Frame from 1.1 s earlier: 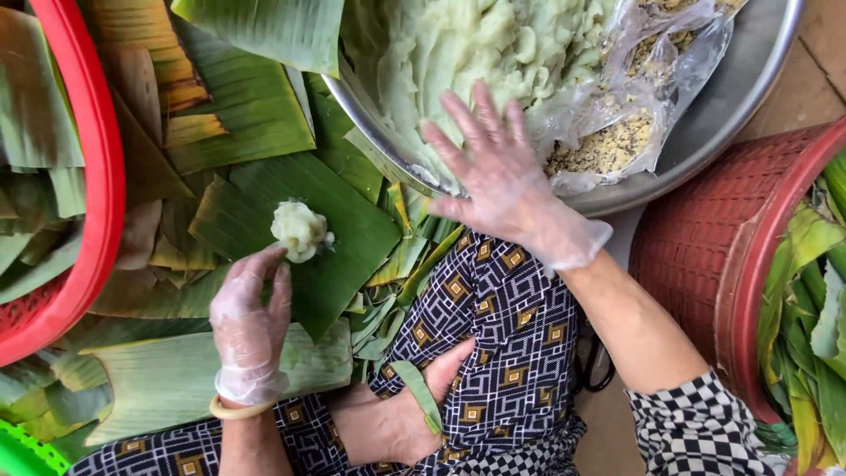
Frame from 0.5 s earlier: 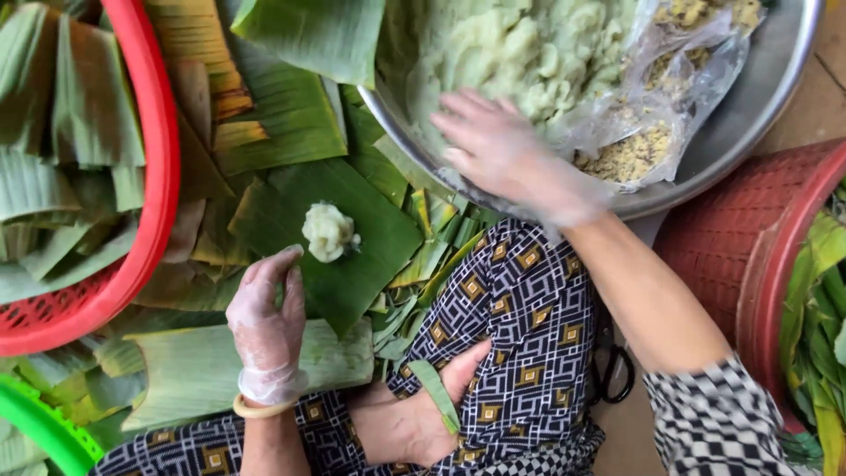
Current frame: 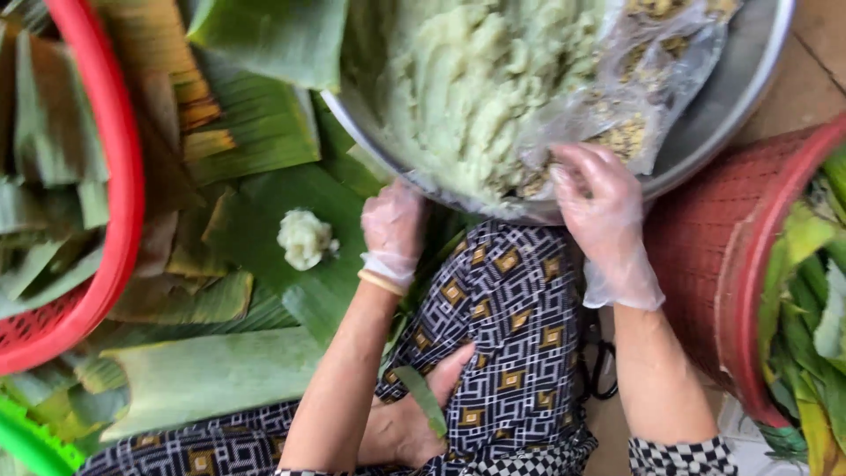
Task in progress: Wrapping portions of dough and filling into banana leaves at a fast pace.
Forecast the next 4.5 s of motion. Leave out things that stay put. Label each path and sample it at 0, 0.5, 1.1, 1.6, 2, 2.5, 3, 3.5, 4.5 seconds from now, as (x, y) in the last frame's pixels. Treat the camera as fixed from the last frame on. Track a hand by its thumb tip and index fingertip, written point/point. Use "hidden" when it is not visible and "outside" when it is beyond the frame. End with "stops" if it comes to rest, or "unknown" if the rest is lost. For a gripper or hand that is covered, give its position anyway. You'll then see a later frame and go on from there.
pinch of yellow speckled filling: hidden hidden hidden (616, 114) (289, 258) (294, 264) (266, 276) hidden hidden
small lump of pale green dough: (305, 239) (305, 239) (305, 239) (305, 239) (290, 249) (296, 250) (260, 259) hidden hidden
left hand: (420, 194)/(415, 201) (395, 203)/(395, 201) (277, 321)/(270, 294) (253, 316)/(246, 293) (290, 296)/(284, 284) (315, 301)/(288, 281) (258, 278)/(245, 257) (231, 297)/(193, 263) (357, 204)/(339, 163)
right hand: (556, 170)/(556, 153) (507, 183)/(500, 190) (568, 163)/(571, 154) (631, 129)/(631, 98) (302, 259)/(296, 253) (309, 238)/(300, 230) (261, 227)/(234, 195) (251, 247)/(229, 197) (344, 182)/(341, 144)

